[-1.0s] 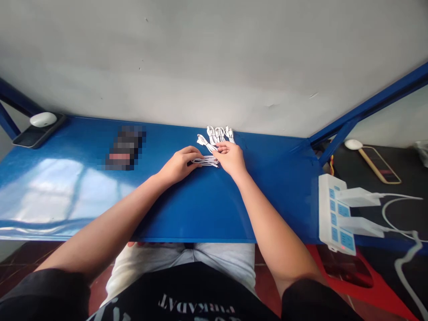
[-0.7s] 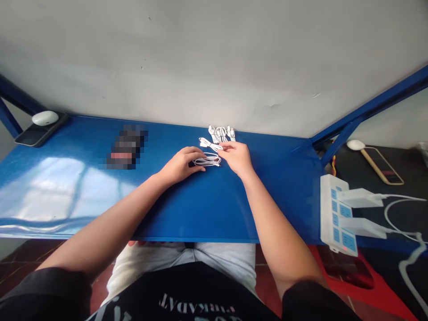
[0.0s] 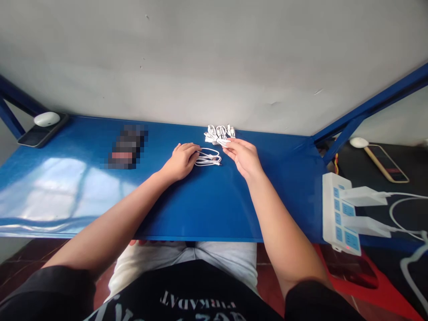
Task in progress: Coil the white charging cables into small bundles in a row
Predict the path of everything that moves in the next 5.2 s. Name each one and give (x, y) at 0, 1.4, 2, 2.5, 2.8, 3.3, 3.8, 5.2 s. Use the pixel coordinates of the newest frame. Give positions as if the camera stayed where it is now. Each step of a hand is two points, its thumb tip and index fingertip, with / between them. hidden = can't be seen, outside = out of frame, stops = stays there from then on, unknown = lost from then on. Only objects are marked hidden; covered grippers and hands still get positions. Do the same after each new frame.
white charging cable bundle: (208, 158) (210, 163) (210, 168) (215, 168) (212, 168) (213, 164) (211, 162) (213, 165)
left hand: (200, 154)/(204, 152) (207, 170)/(206, 167) (203, 155)/(202, 157) (214, 175)/(210, 173) (203, 166)/(210, 164) (210, 167)/(213, 160) (211, 172)/(210, 155) (203, 173)/(211, 157)

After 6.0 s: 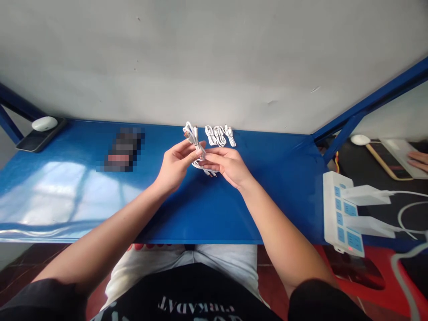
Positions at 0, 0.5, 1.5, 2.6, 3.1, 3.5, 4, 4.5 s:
white charging cable bundle: (195, 142) (202, 147) (199, 163) (198, 155) (204, 166) (206, 159) (207, 177) (206, 177)
thin black twist tie: (197, 144) hidden hidden (202, 158) (218, 158) (247, 140) (244, 140) hidden
left hand: (204, 152)/(201, 140) (206, 159)/(199, 153) (204, 169)/(205, 158) (203, 159)/(205, 148) (204, 169)/(213, 160) (203, 165)/(206, 159) (204, 177)/(209, 178) (204, 180)/(206, 162)
right hand: (204, 155)/(202, 154) (201, 154)/(202, 155) (205, 160)/(205, 167) (204, 158)/(206, 162) (219, 156)/(220, 161) (248, 140)/(248, 143) (252, 143)/(252, 143) (232, 144)/(230, 139)

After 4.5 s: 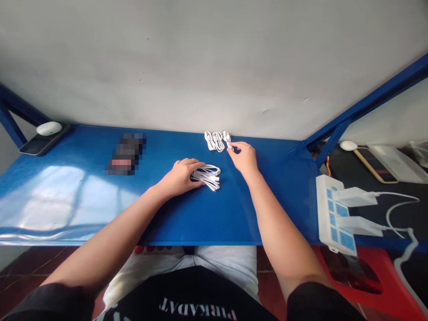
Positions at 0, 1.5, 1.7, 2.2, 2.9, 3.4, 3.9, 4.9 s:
white charging cable bundle: (228, 141) (215, 137) (195, 146) (206, 163) (203, 160) (207, 164) (201, 161) (202, 156)
thin black twist tie: hidden (217, 141) (197, 151) (199, 155) (202, 161) (202, 161) (202, 161) (206, 160)
left hand: (205, 183)/(207, 166) (208, 173)/(205, 157) (199, 157)/(198, 151) (202, 165)/(204, 160) (202, 161)/(203, 161) (201, 166)/(204, 162) (200, 161)/(202, 163) (202, 164)/(202, 161)
right hand: (231, 149)/(229, 145) (224, 146)/(224, 147) (206, 157)/(206, 158) (207, 158)/(204, 161) (210, 160)/(205, 163) (206, 160)/(206, 163) (211, 162)/(203, 164) (207, 163)/(208, 168)

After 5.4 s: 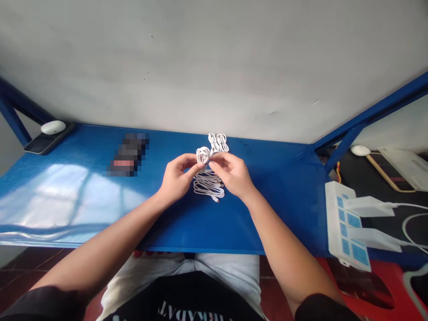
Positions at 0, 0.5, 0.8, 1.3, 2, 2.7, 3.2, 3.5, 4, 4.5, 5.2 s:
white charging cable bundle: (208, 177) (208, 177) (208, 177) (208, 177) (208, 177) (208, 177) (208, 177) (208, 177) (214, 177) (216, 172) (218, 167)
white charging cable bundle: (209, 190) (209, 190) (209, 190) (209, 190) (209, 190) (209, 190) (209, 190) (209, 190) (217, 190) (217, 186) (214, 176)
white charging cable bundle: (203, 157) (214, 171) (210, 169) (204, 163) (215, 207) (212, 214) (211, 206) (208, 205) (214, 208) (215, 197) (214, 189)
white charging cable bundle: (222, 143) (222, 143) (222, 143) (222, 143) (222, 143) (222, 143) (222, 143) (222, 143) (227, 147) (230, 148) (233, 153)
thin black twist tie: (209, 160) (216, 159) (220, 159) (226, 158) (237, 149) (241, 148) (238, 148) hidden hidden hidden hidden
left hand: (204, 166)/(203, 162) (209, 175)/(211, 171) (209, 172)/(212, 167) (205, 164)/(211, 156) (212, 207)/(220, 208) (198, 216)/(210, 217) (208, 212)/(211, 210) (207, 183)/(207, 180) (214, 218)/(228, 197) (225, 209)/(228, 178) (223, 183)/(224, 155)
right hand: (210, 164)/(209, 165) (215, 171)/(215, 175) (216, 169)/(214, 170) (224, 160)/(223, 163) (245, 152)/(245, 157) (249, 152)/(249, 151) (243, 149)/(240, 150) (228, 156)/(225, 148) (229, 155)/(230, 156) (232, 156)/(233, 150) (230, 161)/(233, 158)

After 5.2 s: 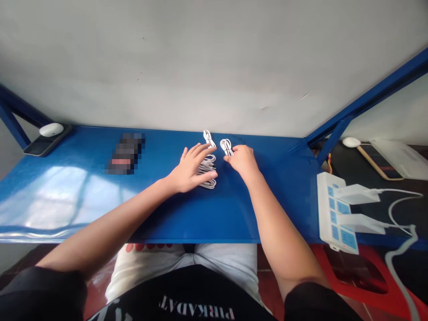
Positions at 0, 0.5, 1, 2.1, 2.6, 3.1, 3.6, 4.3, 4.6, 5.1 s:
white charging cable bundle: (207, 169) (198, 172) stops
white charging cable bundle: (227, 148) (211, 147) (195, 151) (198, 157) (198, 155) (203, 173) (198, 153) (196, 154) (195, 155) (193, 152)
thin black twist tie: hidden (212, 148) (198, 156) (199, 159) (200, 161) (200, 160) (200, 160) (199, 158) (199, 158) (192, 169)
left hand: (216, 176)/(217, 150) (201, 158)/(202, 151) (197, 157)/(195, 153) (198, 159)/(198, 159) (201, 163)/(194, 158) (198, 169)/(203, 171) (200, 162)/(196, 156) (199, 160)/(196, 157) (199, 161)/(194, 157) (194, 158)/(191, 156)
right hand: (225, 157)/(228, 154) (214, 156)/(212, 150) (199, 160)/(205, 157) (205, 159)/(206, 162) (203, 160)/(204, 162) (205, 163)/(210, 167) (203, 161)/(203, 164) (203, 161)/(201, 162) (204, 159)/(204, 166) (197, 172)/(199, 179)

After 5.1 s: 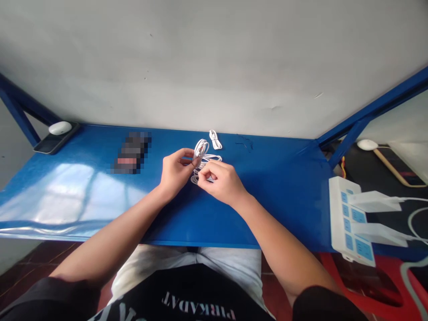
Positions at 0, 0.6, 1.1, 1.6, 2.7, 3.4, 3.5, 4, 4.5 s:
white charging cable bundle: (200, 152) (208, 167) (209, 196) (209, 202) (207, 197) stops
white charging cable bundle: (215, 139) (215, 139) (215, 139) (215, 139) (215, 139) (214, 146) (213, 150) (212, 150) (200, 135)
thin black twist tie: (199, 171) (238, 146) (237, 156) (234, 155) (246, 152) hidden hidden hidden hidden
left hand: (201, 160)/(198, 157) (205, 172)/(206, 169) (203, 202)/(207, 202) (203, 208)/(207, 207) (209, 151)/(218, 150) (211, 148)/(215, 145) (211, 151)/(215, 148) (211, 154)/(214, 148) (200, 132)/(205, 134)
right hand: (204, 174)/(206, 181) (241, 141)/(239, 144) (246, 158)/(243, 159) (243, 156)/(242, 153) (251, 156)/(250, 160) (242, 159)/(244, 154) (245, 158)/(246, 153) (247, 151)/(251, 146) (241, 143)/(240, 144)

